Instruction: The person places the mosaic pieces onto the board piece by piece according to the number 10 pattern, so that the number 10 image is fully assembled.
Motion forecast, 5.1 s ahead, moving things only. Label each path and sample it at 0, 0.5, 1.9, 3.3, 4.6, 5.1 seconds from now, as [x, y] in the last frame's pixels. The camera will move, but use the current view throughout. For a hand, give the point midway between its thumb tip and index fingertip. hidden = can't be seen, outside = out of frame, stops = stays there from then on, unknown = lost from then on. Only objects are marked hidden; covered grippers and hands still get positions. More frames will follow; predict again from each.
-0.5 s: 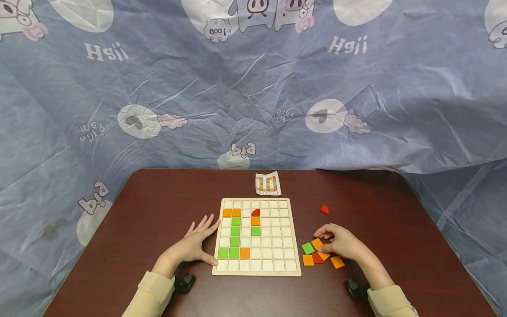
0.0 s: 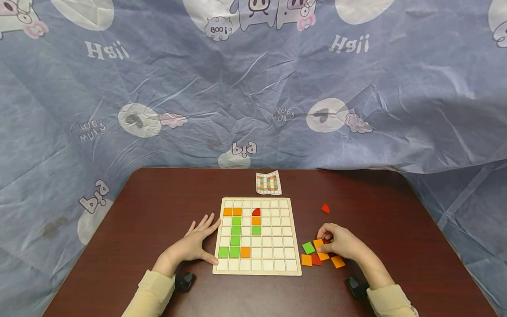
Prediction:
orange square tile: [318, 243] [318, 245] [258, 237] stops
right hand: [324, 246] [322, 246] [263, 236] [272, 233] [333, 243] [336, 249]

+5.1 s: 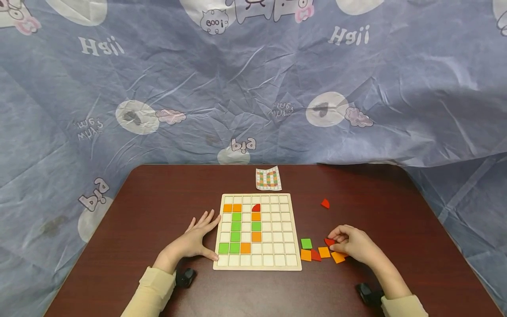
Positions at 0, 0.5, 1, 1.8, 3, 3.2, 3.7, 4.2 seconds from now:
red quarter-circle tile: [330, 242] [328, 243] [302, 235] [258, 245] stops
right hand: [336, 245] [333, 248] [306, 237] [264, 246] [263, 246] [264, 246] [272, 241] [302, 234]

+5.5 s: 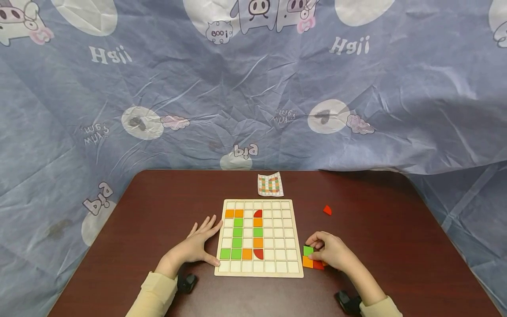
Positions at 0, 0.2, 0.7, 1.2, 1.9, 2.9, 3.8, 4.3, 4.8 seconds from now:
green square tile: [308, 251] [309, 251] [310, 251] [302, 242] [282, 242] [269, 254] stops
right hand: [314, 253] [314, 253] [315, 253] [309, 244] [288, 243] [275, 252] [282, 247] [302, 237] [313, 248]

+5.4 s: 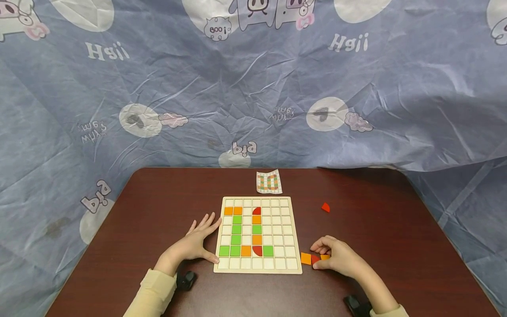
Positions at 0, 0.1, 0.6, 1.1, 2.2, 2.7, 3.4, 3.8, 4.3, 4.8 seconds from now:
red quarter-circle tile: [315, 260] [315, 260] [315, 258] [316, 256] [295, 239] [280, 247] stops
right hand: [317, 260] [317, 262] [318, 263] [319, 260] [299, 239] [286, 247] [284, 250] [283, 250] [293, 238] [307, 242]

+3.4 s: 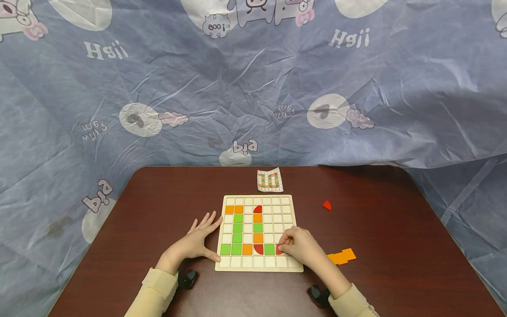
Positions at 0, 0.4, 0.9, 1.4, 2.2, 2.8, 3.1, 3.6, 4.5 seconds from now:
orange square tile: [306, 256] [306, 256] [306, 256] [306, 256] [306, 256] [307, 257] [308, 257] [308, 254] [289, 230]
right hand: [285, 248] [284, 248] [294, 237] [309, 240] [312, 258] [312, 260] [313, 260] [314, 259] [295, 232]

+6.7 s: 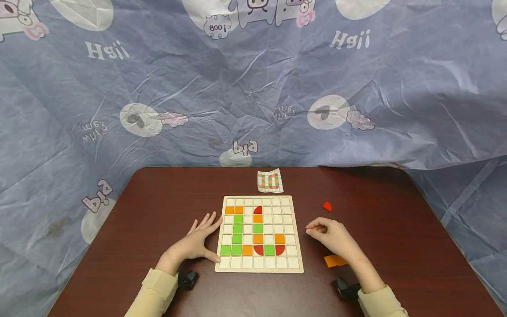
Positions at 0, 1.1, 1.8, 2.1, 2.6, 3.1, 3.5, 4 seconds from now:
orange square tile: [330, 261] [331, 261] [327, 255] [321, 252] [302, 229] [283, 224] [279, 226] [279, 229]
right hand: [312, 231] [331, 263] [328, 259] [323, 254] [305, 231] [290, 223] [285, 225] [285, 227]

